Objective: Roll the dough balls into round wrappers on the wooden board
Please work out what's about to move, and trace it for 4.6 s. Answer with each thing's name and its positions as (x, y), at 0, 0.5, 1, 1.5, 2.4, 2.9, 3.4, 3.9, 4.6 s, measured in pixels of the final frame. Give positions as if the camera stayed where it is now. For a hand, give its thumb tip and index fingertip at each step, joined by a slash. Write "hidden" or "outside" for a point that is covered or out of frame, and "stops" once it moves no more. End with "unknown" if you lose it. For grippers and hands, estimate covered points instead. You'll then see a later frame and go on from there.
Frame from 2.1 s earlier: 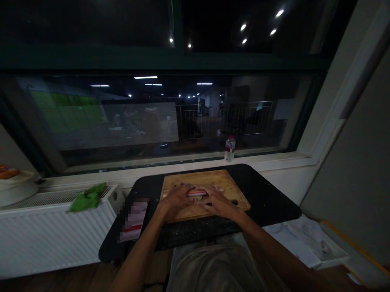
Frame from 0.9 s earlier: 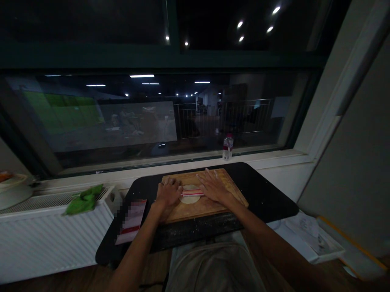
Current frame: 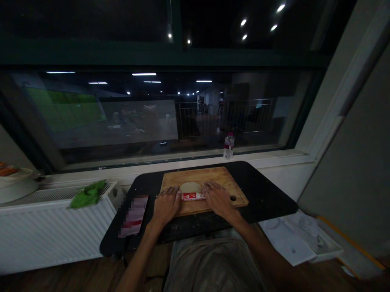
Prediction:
wooden rolling pin with red and white label: (191, 196) (192, 193) (191, 187) (192, 187) (191, 191) (193, 197) (194, 188) (200, 179) (200, 180)
left hand: (179, 192)/(179, 188) (179, 188)/(180, 182) (179, 181)/(180, 176) (180, 181)/(181, 175) (178, 189)/(178, 182) (180, 197)/(180, 188) (178, 181)/(176, 173) (201, 192)/(190, 181) (199, 199)/(193, 180)
right hand: (204, 189)/(202, 186) (202, 184)/(199, 180) (199, 173)/(199, 173) (200, 172)/(201, 172) (201, 181)/(201, 180) (204, 186)/(202, 184) (205, 192)/(202, 185) (210, 184)/(208, 178) (210, 186)/(207, 179)

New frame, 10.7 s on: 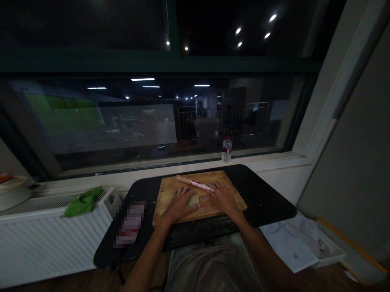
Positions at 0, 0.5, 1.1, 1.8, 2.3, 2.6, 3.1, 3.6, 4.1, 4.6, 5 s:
left hand: (199, 205)/(196, 194) (198, 203)/(197, 195) (197, 203)/(193, 191) (199, 201)/(196, 191) (198, 199)/(197, 191) (198, 198)/(197, 191) (199, 198)/(198, 190) (199, 196)/(198, 190) (198, 195)/(199, 192) (198, 197)/(201, 196) (199, 199)/(201, 197)

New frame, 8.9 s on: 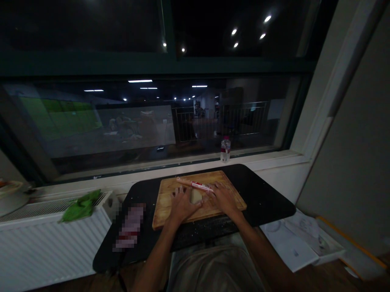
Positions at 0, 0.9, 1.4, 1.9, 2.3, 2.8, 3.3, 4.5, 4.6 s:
left hand: (201, 200)/(192, 187) (203, 203)/(198, 190) (204, 201)/(197, 190) (202, 200)/(195, 192) (203, 202)/(202, 195) stops

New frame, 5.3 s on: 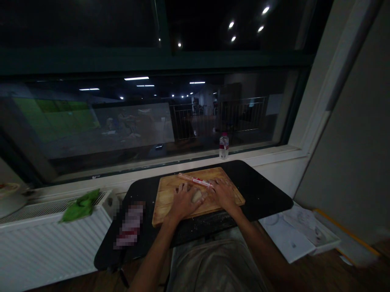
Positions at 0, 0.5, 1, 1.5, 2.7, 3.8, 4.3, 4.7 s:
wooden rolling pin with red and white label: (202, 182) (201, 182) (192, 188) (191, 194) (193, 205) (190, 192) (190, 195) (190, 198)
left hand: (202, 198)/(198, 190) (199, 200)/(200, 192) (177, 181)/(176, 178) (179, 188)/(180, 182) (178, 202)/(180, 194) (177, 187)/(180, 181) (176, 188)/(180, 181) (176, 191)/(181, 184)
right hand: (209, 187)/(207, 181) (209, 187)/(207, 181) (203, 192)/(199, 185) (199, 184)/(195, 178) (205, 199)/(203, 189) (200, 179)/(199, 173) (201, 184)/(200, 177) (202, 190)/(201, 182)

